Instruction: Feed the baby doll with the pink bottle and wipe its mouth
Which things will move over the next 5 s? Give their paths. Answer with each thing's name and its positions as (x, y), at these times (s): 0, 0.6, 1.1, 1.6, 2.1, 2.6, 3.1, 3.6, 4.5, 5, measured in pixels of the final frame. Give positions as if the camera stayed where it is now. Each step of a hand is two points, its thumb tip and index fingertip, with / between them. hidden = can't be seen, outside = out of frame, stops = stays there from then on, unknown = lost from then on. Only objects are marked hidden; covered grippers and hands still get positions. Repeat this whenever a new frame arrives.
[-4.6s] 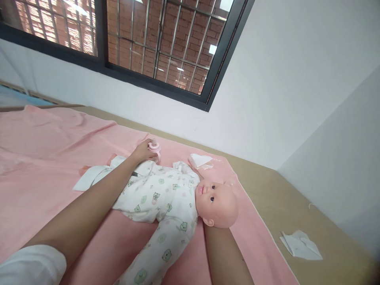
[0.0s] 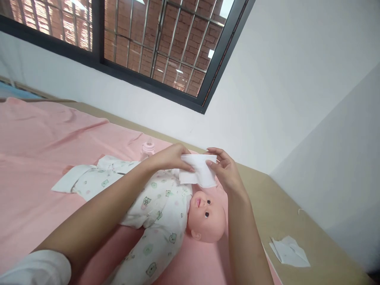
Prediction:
white tissue: (198, 169) (190, 182) (193, 190) (191, 191) (190, 195) (188, 198) (190, 203) (193, 195) (194, 198) (192, 190)
left hand: (195, 171)/(186, 168) (198, 180)/(193, 179) (189, 183)/(198, 190) (189, 185)/(195, 191) (191, 191)/(193, 195) (190, 196)/(196, 204) (190, 197)/(198, 208) (186, 183)/(197, 195) (186, 188)/(196, 205) (185, 182)/(190, 191)
right hand: (206, 159)/(208, 149) (208, 164)/(206, 156) (204, 175)/(202, 171) stops

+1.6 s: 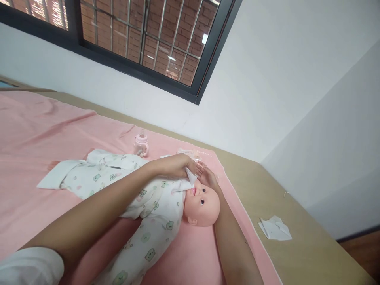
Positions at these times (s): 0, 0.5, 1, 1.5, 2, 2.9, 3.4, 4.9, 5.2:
white tissue: (186, 181) (186, 185) (185, 188) (187, 192) (189, 185) (190, 188) (188, 180) (188, 189) (190, 189)
left hand: (185, 176)/(191, 181) (187, 181)/(189, 185) (186, 186)/(192, 193) (186, 187)/(194, 197) (182, 173)/(193, 184) (182, 179)/(193, 194) (181, 172)/(186, 181) (185, 183)/(190, 195) (187, 183)/(189, 194)

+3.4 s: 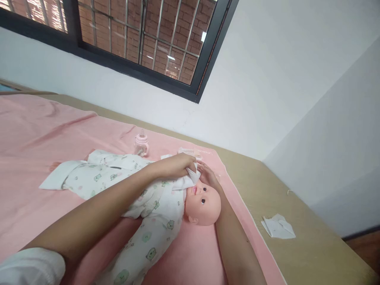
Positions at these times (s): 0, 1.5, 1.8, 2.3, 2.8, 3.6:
white tissue: (189, 179) (188, 188) (190, 188) (191, 181) (192, 187) (182, 158)
left hand: (181, 171)/(187, 180) (186, 182)/(191, 194) (187, 182)/(190, 193) (184, 175)/(193, 185) (186, 179)/(195, 192) (180, 151)/(185, 156)
right hand: (200, 165)/(198, 161) (200, 165)/(198, 162) (200, 165)/(198, 161) (200, 165)/(198, 161) (200, 164)/(198, 161) (188, 159)/(190, 153)

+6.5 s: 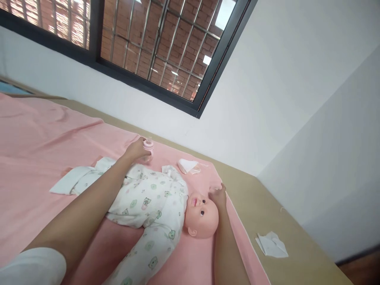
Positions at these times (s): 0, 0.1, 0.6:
pink baby bottle: (147, 150) (149, 149) (184, 161)
clear bottle cap: (216, 188) (215, 189) (221, 158)
left hand: (150, 154)/(148, 142) (152, 151)/(150, 139) (183, 165)/(187, 143)
right hand: (210, 189)/(220, 181) (211, 191)/(219, 183) (218, 162)/(228, 152)

